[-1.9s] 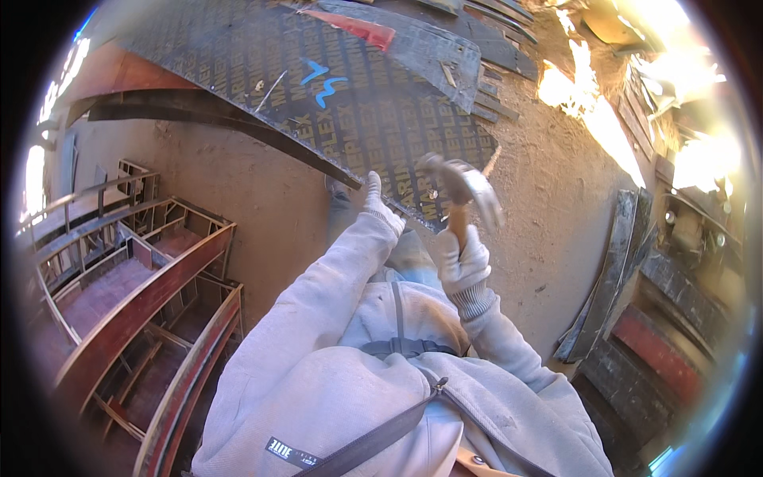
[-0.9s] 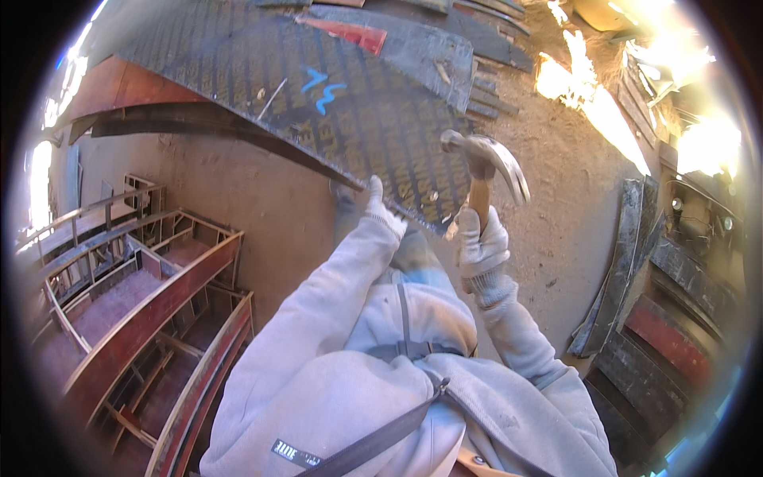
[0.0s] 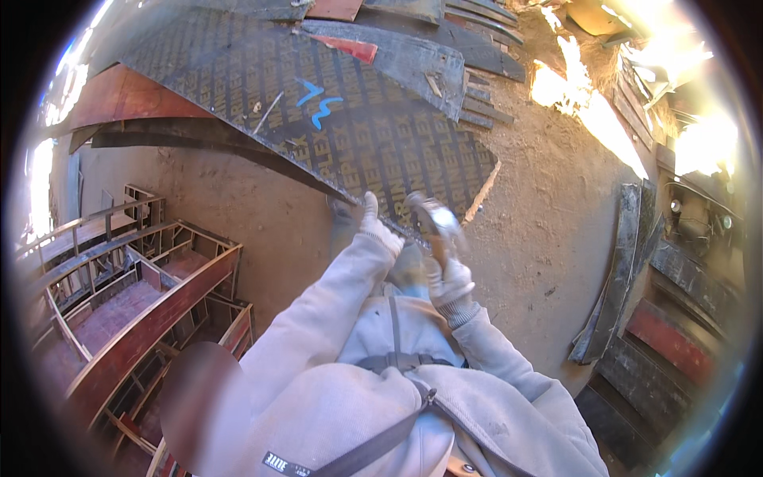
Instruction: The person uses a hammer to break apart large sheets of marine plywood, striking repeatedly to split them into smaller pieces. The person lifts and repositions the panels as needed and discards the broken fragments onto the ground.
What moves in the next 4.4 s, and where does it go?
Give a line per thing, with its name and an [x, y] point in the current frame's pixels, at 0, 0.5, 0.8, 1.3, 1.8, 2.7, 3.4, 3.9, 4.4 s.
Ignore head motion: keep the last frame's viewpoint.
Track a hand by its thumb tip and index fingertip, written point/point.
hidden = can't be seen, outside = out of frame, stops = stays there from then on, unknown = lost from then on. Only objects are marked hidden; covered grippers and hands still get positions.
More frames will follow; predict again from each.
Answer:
claw hammer with wooden handle: [440, 241] [424, 232] [440, 229] [472, 236] [498, 235] [493, 240] [441, 217] [400, 221] [450, 246]
black Marineplex plywood sheet with blue marking: [292, 95] [279, 85] [279, 87] [281, 76] [265, 71] [385, 126] [373, 132] [370, 127] [372, 135]
left hand: [369, 190]/[395, 196] [373, 187]/[402, 194] [401, 212]/[404, 206] [396, 228]/[391, 221] [326, 203]/[323, 197] [404, 182]/[406, 203] [311, 73]/[303, 48] stops
right hand: [429, 264]/[439, 252] [421, 255]/[433, 253] [432, 249]/[439, 252] [469, 226]/[461, 231] [484, 227]/[478, 232] [478, 249]/[472, 255] [440, 208]/[426, 213] [393, 207]/[386, 220] [440, 244]/[432, 244]

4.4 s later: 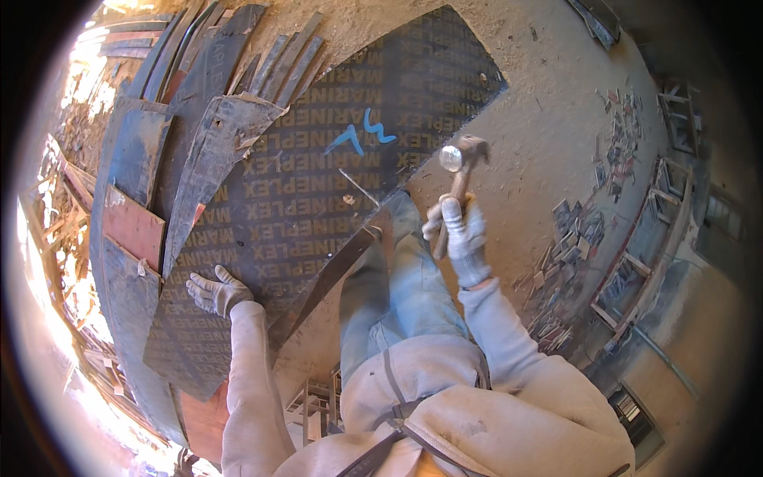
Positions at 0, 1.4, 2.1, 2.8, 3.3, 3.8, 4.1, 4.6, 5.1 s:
claw hammer with wooden handle: [459, 185] [421, 195] [388, 191] [354, 172] [341, 86] [319, 95] [297, 95] [296, 114] [293, 72]
black Marineplex plywood sheet with blue marking: [298, 203] hidden [272, 221] [273, 228] [312, 213] [318, 210] [320, 207] [313, 205] [317, 193]
right hand: [453, 201]/[448, 201] [410, 210]/[421, 219] [387, 201]/[389, 217] [349, 189]/[359, 194] [325, 98]/[339, 92] [303, 99]/[305, 103] [277, 102]/[274, 111] [280, 127]/[293, 136] [285, 88]/[311, 91]

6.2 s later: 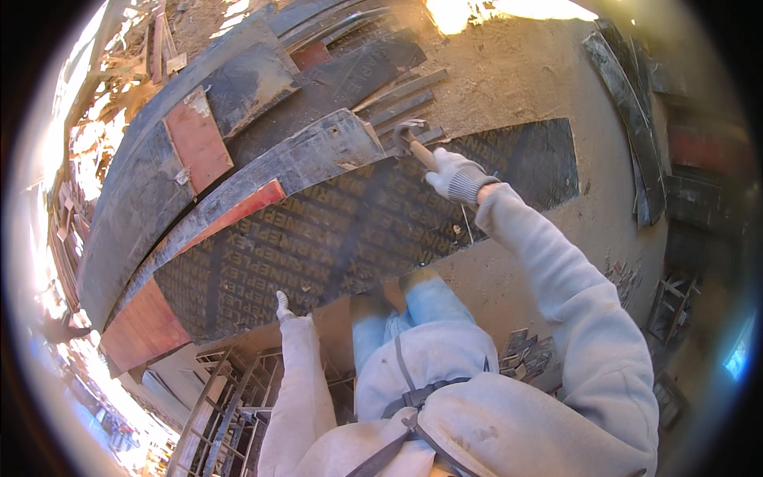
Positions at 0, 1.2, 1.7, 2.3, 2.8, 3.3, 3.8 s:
claw hammer with wooden handle: [422, 154] [437, 178] [446, 162] [374, 195] [361, 169] [343, 199] [369, 194]
black Marineplex plywood sheet with blue marking: [364, 227] [356, 231] [330, 239] [320, 254] [311, 264] [326, 263] [314, 278]
left hand: [277, 290]/[286, 287] [281, 291]/[290, 290] [306, 293]/[316, 298] [285, 345]/[282, 341] [179, 389]/[174, 393] [208, 376]/[221, 372] [220, 380]/[234, 386]
right hand: [428, 167]/[440, 153] [431, 189]/[445, 186] [436, 175]/[442, 180] [356, 194]/[360, 200] [349, 167]/[339, 176] [327, 218]/[337, 223] [347, 205]/[360, 211]

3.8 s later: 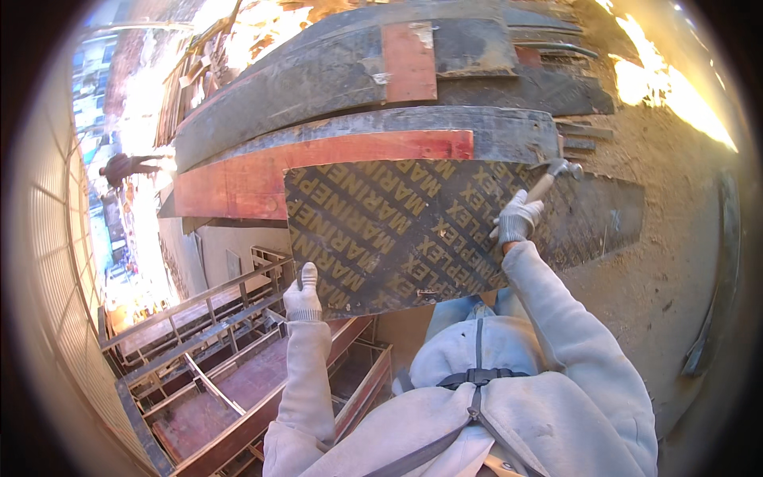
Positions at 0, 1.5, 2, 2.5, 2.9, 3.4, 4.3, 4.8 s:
claw hammer with wooden handle: [540, 190] [598, 195] [580, 196] [607, 204] [463, 142] [412, 138] [435, 182] [498, 158]
black Marineplex plywood sheet with blue marking: [465, 227] [523, 220] [517, 225] [528, 228] [501, 243] [486, 246] [515, 225] [501, 225]
left hand: [306, 264]/[310, 279] [368, 263]/[371, 271] [367, 268]/[370, 267] [381, 265]/[395, 262] [392, 262]/[395, 243] [382, 168]/[400, 143] [367, 162]/[408, 139] [360, 166]/[403, 142]
right hand: [520, 187]/[524, 200] [583, 201]/[587, 209] [569, 209]/[577, 212] [586, 213]/[583, 218] [449, 141]/[457, 165] [395, 141]/[422, 159] [423, 181]/[435, 182] [468, 167]/[477, 165]

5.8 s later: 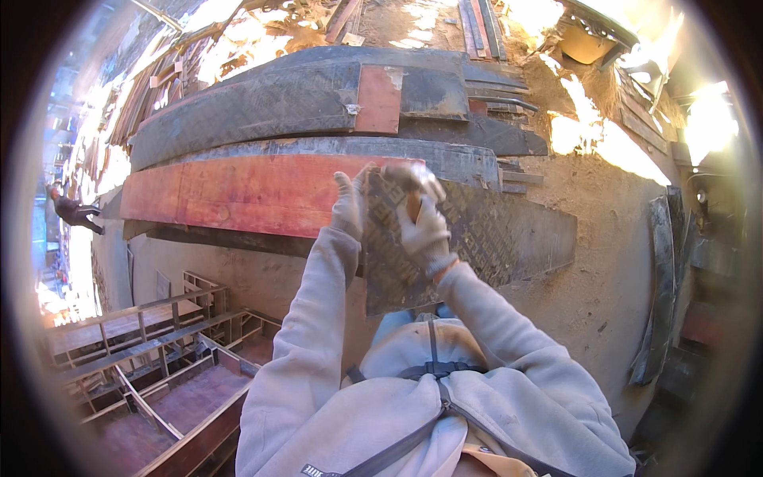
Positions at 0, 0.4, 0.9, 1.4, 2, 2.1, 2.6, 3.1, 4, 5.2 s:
claw hammer with wooden handle: [414, 205] [417, 232] [450, 202] [455, 173] [441, 200] [416, 200] [468, 236] [531, 326] [455, 306] [489, 293]
black Marineplex plywood sheet with blue marking: [467, 238] [469, 237] [467, 237] [457, 240] [471, 242] [470, 241] [467, 245] [479, 243] [473, 242] [491, 243]
left hand: [337, 173]/[378, 167] [339, 174]/[379, 170] [339, 174]/[375, 168] [339, 175]/[375, 168] [339, 175]/[380, 176] [342, 169]/[380, 176] [358, 170]/[385, 180] [379, 268]/[394, 269] [383, 269]/[379, 276] [377, 270]/[376, 273]
right hand: [407, 208]/[417, 196] [408, 220]/[400, 233] [449, 194]/[436, 204] [439, 176]/[438, 184] [425, 192]/[431, 196] [408, 205]/[421, 203] [458, 238]/[461, 242] [524, 317]/[522, 319] [448, 301]/[456, 308] [486, 289]/[489, 297]

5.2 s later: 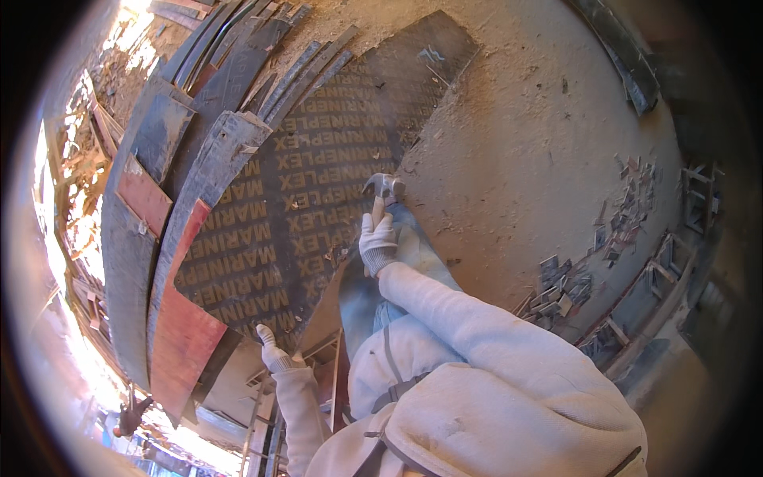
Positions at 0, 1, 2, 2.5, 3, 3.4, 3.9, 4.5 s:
claw hammer with wooden handle: [379, 209] [406, 184] [437, 162] [411, 188] [420, 195] [397, 245] [459, 191] [455, 119]
black Marineplex plywood sheet with blue marking: [328, 167] [318, 174] [332, 178] [329, 166] [335, 176] [335, 177] [358, 162] [359, 150]
left hand: [257, 327]/[268, 317] [259, 327]/[270, 318] [274, 320]/[288, 313] [279, 316]/[291, 312] [284, 313]/[296, 307] [283, 313]/[295, 309] [288, 312]/[299, 303] [280, 338]/[289, 331]
right hand: [370, 212]/[385, 211] [402, 197]/[416, 200] [429, 164]/[428, 188] [409, 192]/[418, 206] [420, 210]/[423, 225] [403, 256]/[417, 250] [459, 205]/[462, 216] [451, 119]/[463, 131]

